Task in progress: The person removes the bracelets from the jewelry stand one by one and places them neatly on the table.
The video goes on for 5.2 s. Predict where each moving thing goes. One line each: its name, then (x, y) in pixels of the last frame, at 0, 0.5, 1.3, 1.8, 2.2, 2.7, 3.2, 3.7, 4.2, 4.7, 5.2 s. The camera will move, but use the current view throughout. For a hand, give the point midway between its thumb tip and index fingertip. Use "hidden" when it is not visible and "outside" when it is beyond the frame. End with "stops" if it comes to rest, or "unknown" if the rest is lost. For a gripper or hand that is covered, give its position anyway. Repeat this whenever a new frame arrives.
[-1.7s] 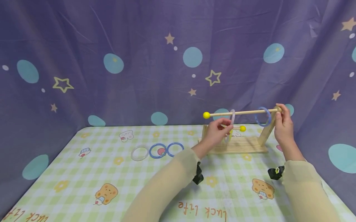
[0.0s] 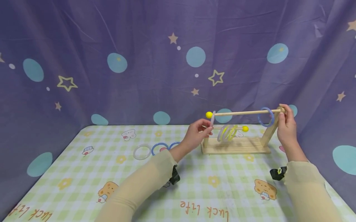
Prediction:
translucent pale pink bracelet: (212, 120) (210, 119) (181, 126) (161, 148) (141, 154) (137, 165) (138, 169) (136, 175) (136, 174) (137, 171) (139, 169)
left hand: (208, 127) (204, 125) (177, 131) (151, 143) (130, 149) (131, 156) (133, 160) (135, 165) (133, 165) (132, 162) (133, 161)

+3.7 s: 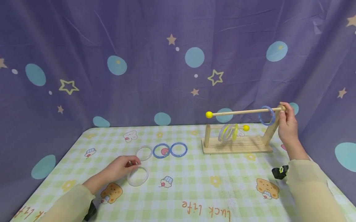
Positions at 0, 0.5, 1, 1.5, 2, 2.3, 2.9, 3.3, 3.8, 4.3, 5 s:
translucent pale pink bracelet: (137, 176) (137, 175) (139, 172) (140, 169) stops
left hand: (136, 166) (135, 166) (134, 163) (134, 162) (143, 153) (163, 149) (193, 142) (212, 141) (231, 137) (244, 126) (262, 120)

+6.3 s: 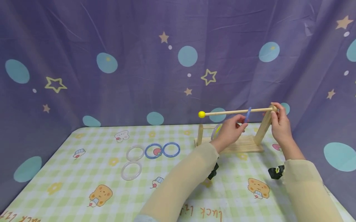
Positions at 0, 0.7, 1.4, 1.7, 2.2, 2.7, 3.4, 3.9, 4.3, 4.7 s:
blue bracelet: (248, 116) (235, 117) (218, 119) (213, 119) (206, 119) (200, 118) (185, 116) (171, 131) (162, 143) (156, 155)
left hand: (244, 123) (232, 125) (215, 124) (210, 125) (201, 126) (193, 123) (177, 121) (162, 128) (152, 137) (149, 148)

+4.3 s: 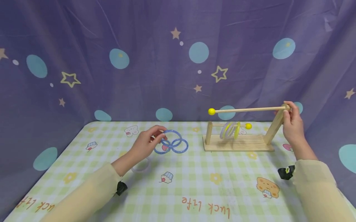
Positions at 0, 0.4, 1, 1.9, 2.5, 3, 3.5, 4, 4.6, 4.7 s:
blue bracelet: (171, 139) (165, 151) (165, 163) (162, 168) (160, 163) stops
left hand: (162, 133) (159, 144) (160, 156) (161, 160) (159, 156) (160, 155) (179, 150) (203, 145) (226, 140) (228, 139)

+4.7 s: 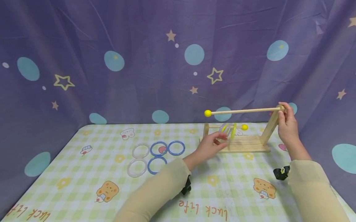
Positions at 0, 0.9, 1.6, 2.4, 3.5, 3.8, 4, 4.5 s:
yellow bracelet: (233, 131) (238, 132) (241, 132) (247, 131) (229, 154) (215, 155) (203, 154) (186, 159)
left hand: (224, 140) (233, 136) (239, 136) (243, 136) (220, 152) (207, 152) (196, 149) (182, 152)

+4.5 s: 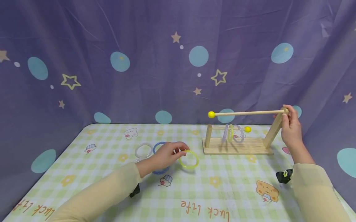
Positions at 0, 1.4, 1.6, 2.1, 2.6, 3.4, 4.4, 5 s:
yellow bracelet: (189, 160) (183, 170) (182, 169) (179, 165) stops
left hand: (184, 153) (182, 163) (181, 162) (178, 159) (178, 158) (217, 153) (237, 142) (238, 138)

